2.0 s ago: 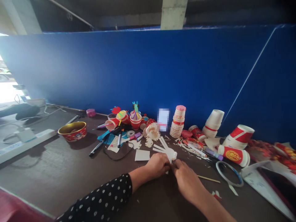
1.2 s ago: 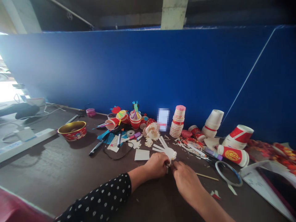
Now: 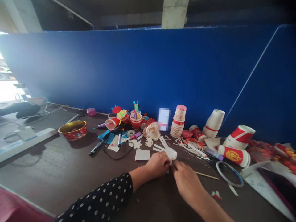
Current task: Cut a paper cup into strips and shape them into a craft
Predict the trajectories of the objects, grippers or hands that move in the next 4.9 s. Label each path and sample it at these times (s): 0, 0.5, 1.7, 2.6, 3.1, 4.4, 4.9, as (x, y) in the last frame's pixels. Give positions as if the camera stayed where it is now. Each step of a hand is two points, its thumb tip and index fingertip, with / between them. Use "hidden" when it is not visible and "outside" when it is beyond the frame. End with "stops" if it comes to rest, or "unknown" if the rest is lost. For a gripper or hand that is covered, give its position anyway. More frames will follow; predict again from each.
thin wooden stick: (201, 174) (200, 173) (200, 171) (199, 170) (201, 170) (201, 168) (201, 168)
right hand: (177, 171)/(171, 169) (176, 168)/(171, 168) (180, 172)/(172, 173) (178, 171)/(171, 168) (181, 170)/(173, 169) (183, 171)/(176, 168) (184, 171)/(175, 164)

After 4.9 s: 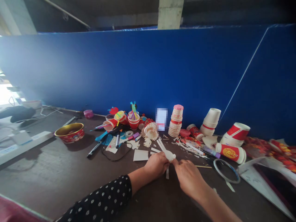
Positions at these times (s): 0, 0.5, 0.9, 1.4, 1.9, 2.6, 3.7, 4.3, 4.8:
thin wooden stick: (198, 166) (198, 166) (199, 166) (202, 167) (204, 167) stops
right hand: (182, 170)/(173, 163) (182, 171)/(174, 164) (181, 168)/(175, 164) (180, 166)/(177, 163) (180, 165)/(175, 164) (179, 161)/(176, 165) (180, 161)/(178, 162) (175, 160)/(173, 164) (174, 160)/(173, 164)

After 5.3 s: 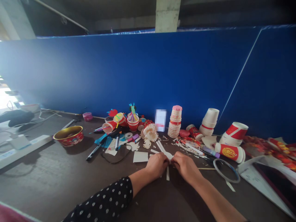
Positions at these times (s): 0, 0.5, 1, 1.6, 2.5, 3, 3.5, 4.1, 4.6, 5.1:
thin wooden stick: (202, 168) (202, 168) (202, 168) (202, 168) (208, 170) (206, 171) (207, 171) (208, 174) (207, 174) (203, 174)
left hand: (166, 163)/(169, 164) (167, 162)/(168, 164) (167, 162)/(169, 164) (168, 164)/(168, 163) (169, 162)/(168, 164) (172, 184)/(172, 174) (170, 179)/(170, 172) (168, 172)/(169, 174) (167, 172)/(167, 174) (166, 171)/(167, 174)
right hand: (174, 161)/(172, 166) (173, 160)/(172, 166) (174, 161)/(172, 166) (181, 163)/(179, 163) (179, 170)/(178, 172) (177, 171)/(176, 174) (178, 171)/(177, 175) (178, 173)/(176, 175) (177, 174)/(174, 175) (172, 174)/(171, 176)

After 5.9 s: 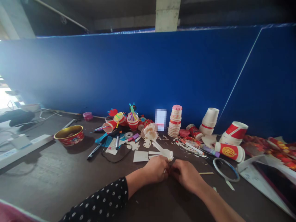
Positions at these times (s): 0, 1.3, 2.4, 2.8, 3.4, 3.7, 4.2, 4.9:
thin wooden stick: (203, 173) (200, 172) (200, 173) (200, 173) (199, 172) (199, 171) (197, 170) (197, 170)
left hand: (166, 174)/(168, 175) (164, 172)/(168, 173) (163, 169)/(167, 172) (161, 166)/(167, 169) (162, 166)/(168, 170) (162, 168)/(167, 170) stops
right hand: (174, 173)/(172, 175) (172, 171)/(170, 173) (178, 174)/(174, 181) (178, 174)/(173, 180) (175, 171)/(171, 176) (175, 171)/(171, 175) (176, 171)/(170, 172) (176, 173)/(171, 175)

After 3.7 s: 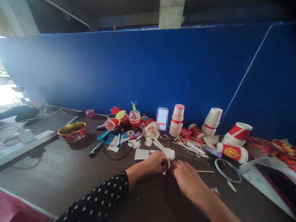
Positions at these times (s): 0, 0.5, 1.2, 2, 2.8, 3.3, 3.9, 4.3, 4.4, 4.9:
right hand: (176, 170)/(172, 174) (177, 170)/(171, 171) (177, 172)/(172, 174) (176, 168)/(170, 169) (182, 169)/(174, 170) (177, 171)/(172, 171) (177, 167)/(172, 167) (185, 172)/(175, 165) (185, 173)/(176, 168) (187, 175)/(175, 168)

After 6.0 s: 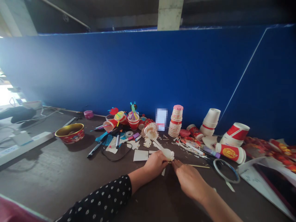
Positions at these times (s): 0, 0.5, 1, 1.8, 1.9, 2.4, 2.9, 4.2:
thin wooden stick: (195, 166) (197, 166) (197, 166) (198, 164) (197, 164) (197, 164) (201, 164) (199, 163)
right hand: (183, 172)/(171, 161) (181, 169)/(172, 166) (181, 170)/(173, 169) (181, 170)/(171, 163) (181, 171)/(170, 162) (182, 171)/(170, 162) (177, 160)/(173, 164) (171, 159)/(169, 163)

